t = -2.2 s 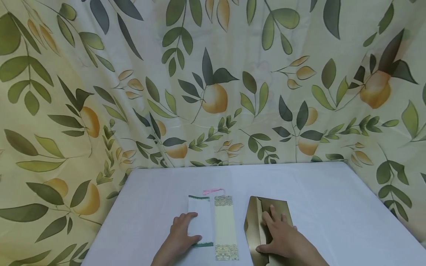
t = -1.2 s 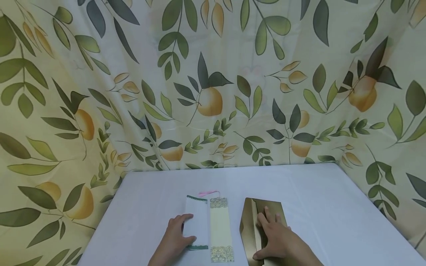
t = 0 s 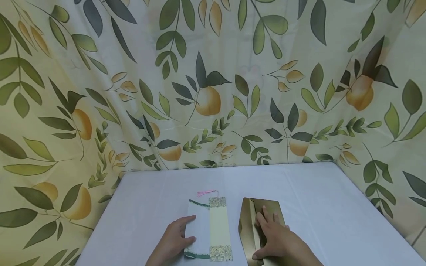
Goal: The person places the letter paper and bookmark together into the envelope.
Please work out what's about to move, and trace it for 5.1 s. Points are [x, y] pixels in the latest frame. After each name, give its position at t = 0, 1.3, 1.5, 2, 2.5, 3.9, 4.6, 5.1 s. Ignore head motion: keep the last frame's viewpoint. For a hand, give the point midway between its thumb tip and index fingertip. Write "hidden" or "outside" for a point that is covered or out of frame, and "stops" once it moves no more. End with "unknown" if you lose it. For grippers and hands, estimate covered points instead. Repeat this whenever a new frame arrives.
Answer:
white folded letter paper with green edges: [198, 229] [197, 226] [197, 225] [199, 224] [203, 222] [220, 221] [226, 218] [231, 219]
left hand: [204, 228] [205, 226] [205, 225] [207, 223] [212, 221] [226, 218] [230, 218] [234, 220]

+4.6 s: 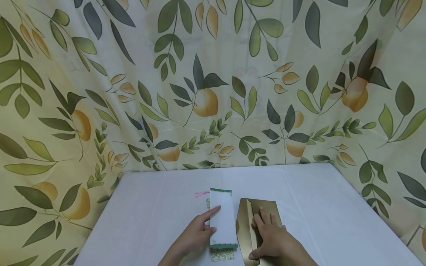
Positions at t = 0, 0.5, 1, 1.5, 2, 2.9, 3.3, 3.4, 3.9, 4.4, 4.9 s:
white folded letter paper with green edges: [223, 218] [228, 219] [229, 218] [232, 219] [237, 224] [245, 225] [245, 224] [245, 225] [247, 225] stops
left hand: [227, 218] [231, 219] [233, 219] [237, 219] [241, 224] [250, 226] [251, 224] [250, 224] [251, 222] [253, 221] [254, 223]

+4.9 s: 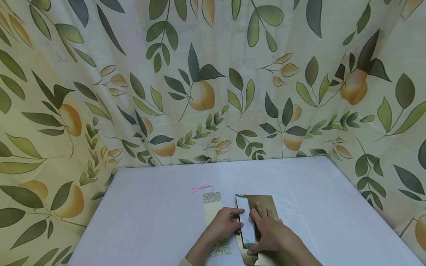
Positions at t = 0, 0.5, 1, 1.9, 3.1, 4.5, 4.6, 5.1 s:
left hand: [252, 218] [252, 217] [250, 213] [254, 217] [260, 216] [259, 212] [259, 213] [260, 219]

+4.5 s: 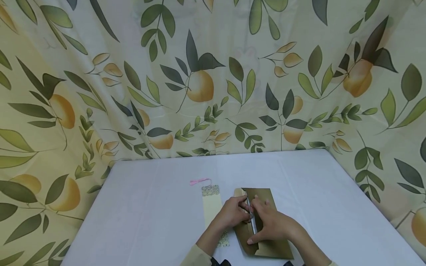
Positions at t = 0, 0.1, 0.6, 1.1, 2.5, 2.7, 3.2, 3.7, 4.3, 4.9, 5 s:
left hand: [258, 206] [258, 207] [259, 212] [258, 210] [221, 191] [215, 191] [214, 190] [220, 194] stops

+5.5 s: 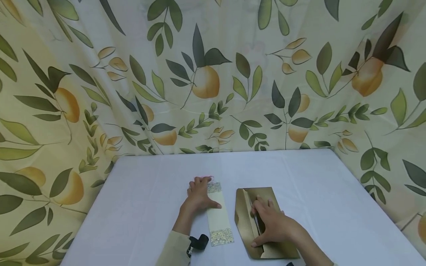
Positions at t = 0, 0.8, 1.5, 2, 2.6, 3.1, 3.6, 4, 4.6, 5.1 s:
cream bookmark with pink tassel: [218, 212] [219, 212] [223, 208] [223, 209] [224, 209] [226, 208] [228, 204] [228, 205] [231, 211] [230, 217]
left hand: [223, 191] [225, 189] [226, 183] [226, 182] [227, 179] [230, 182] [233, 183] [234, 183] [237, 189] [236, 193]

